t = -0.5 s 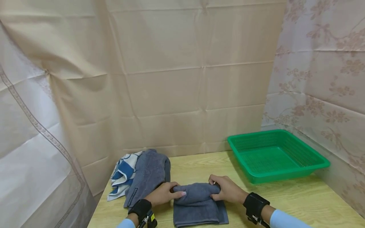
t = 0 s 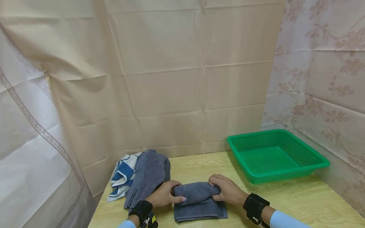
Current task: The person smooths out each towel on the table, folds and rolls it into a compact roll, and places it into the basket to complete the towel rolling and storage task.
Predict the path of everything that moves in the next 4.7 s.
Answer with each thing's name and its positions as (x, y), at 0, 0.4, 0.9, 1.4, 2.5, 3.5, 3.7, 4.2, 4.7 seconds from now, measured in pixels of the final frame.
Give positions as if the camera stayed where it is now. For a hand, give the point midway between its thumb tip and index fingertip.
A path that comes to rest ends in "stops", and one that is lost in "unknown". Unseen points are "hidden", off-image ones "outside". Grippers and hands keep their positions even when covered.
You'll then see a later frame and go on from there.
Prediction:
left hand: (185, 191) (186, 190) (186, 194) (185, 190) (186, 197) (190, 200) (191, 199) (189, 197) (187, 200)
right hand: (213, 192) (215, 194) (211, 186) (211, 191) (211, 199) (212, 204) (209, 201) (206, 201) (206, 203)

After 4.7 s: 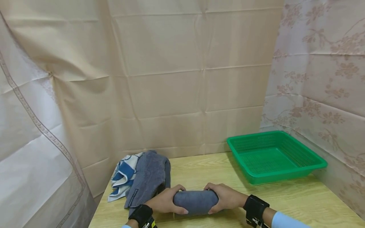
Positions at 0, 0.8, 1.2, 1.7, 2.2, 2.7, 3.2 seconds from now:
gray towel: (196, 202) (200, 199) (208, 187) (231, 164) (243, 156) (251, 153) (253, 148)
left hand: (187, 200) (192, 196) (197, 182) (212, 176) (239, 177) (251, 175) (250, 176)
right hand: (206, 202) (211, 201) (220, 190) (241, 169) (252, 162) (260, 160) (260, 151)

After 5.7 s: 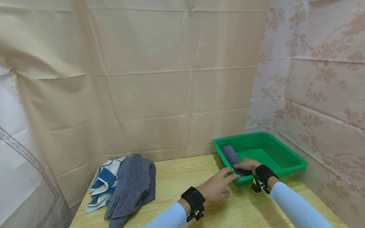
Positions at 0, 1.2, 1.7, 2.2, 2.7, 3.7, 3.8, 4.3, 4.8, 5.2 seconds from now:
gray towel: (132, 187) (132, 187) (136, 183) (161, 192) (179, 205) (190, 192) (190, 190) (186, 192) (190, 194) (189, 194)
left hand: (235, 184) (154, 177) (149, 183) (163, 188) (160, 185) (172, 203) (171, 202) (161, 203) (169, 195) (163, 187)
right hand: (239, 164) (215, 158) (191, 176) (184, 180) (188, 196) (205, 187) (208, 186) (203, 183) (206, 184) (206, 185)

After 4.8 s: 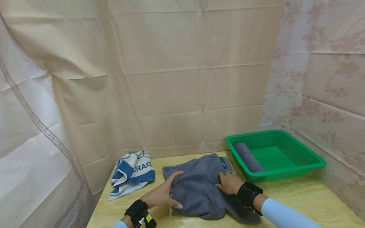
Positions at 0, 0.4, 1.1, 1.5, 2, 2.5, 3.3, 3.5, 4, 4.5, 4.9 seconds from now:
gray towel: (203, 187) (202, 187) (200, 192) (199, 193) (199, 192) (198, 193) (196, 198) (195, 198) (195, 196) (192, 195) (191, 194)
left hand: (183, 187) (177, 180) (169, 200) (169, 209) (174, 223) (167, 224) (170, 217) (170, 215) (169, 216) (166, 194) (165, 171)
right hand: (218, 180) (219, 180) (222, 178) (222, 181) (228, 207) (234, 210) (224, 183) (221, 173) (217, 161) (216, 159) (221, 171)

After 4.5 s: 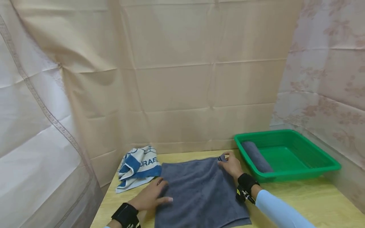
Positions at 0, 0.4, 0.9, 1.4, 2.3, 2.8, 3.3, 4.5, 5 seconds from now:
gray towel: (198, 193) (197, 191) (197, 192) (197, 192) (199, 192) (200, 193) (200, 194) (206, 189) (215, 188)
left hand: (172, 191) (171, 167) (168, 168) (161, 164) (166, 166) (164, 168) (163, 163) (183, 147) (202, 147)
right hand: (223, 158) (228, 170) (239, 196) (240, 205) (216, 210) unknown

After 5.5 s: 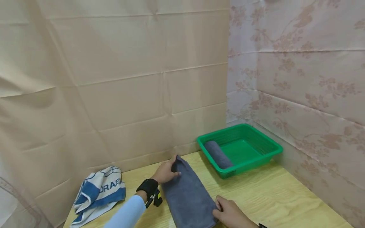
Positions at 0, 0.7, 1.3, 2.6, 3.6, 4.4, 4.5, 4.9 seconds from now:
gray towel: (188, 196) (187, 196) (172, 206) (171, 204) (169, 209) stops
left hand: (179, 163) (185, 181) (175, 197) (175, 226) (157, 183) (153, 186) (153, 187) (151, 191)
right hand: (217, 211) (209, 217) outside (172, 179) (171, 177) (172, 182) stops

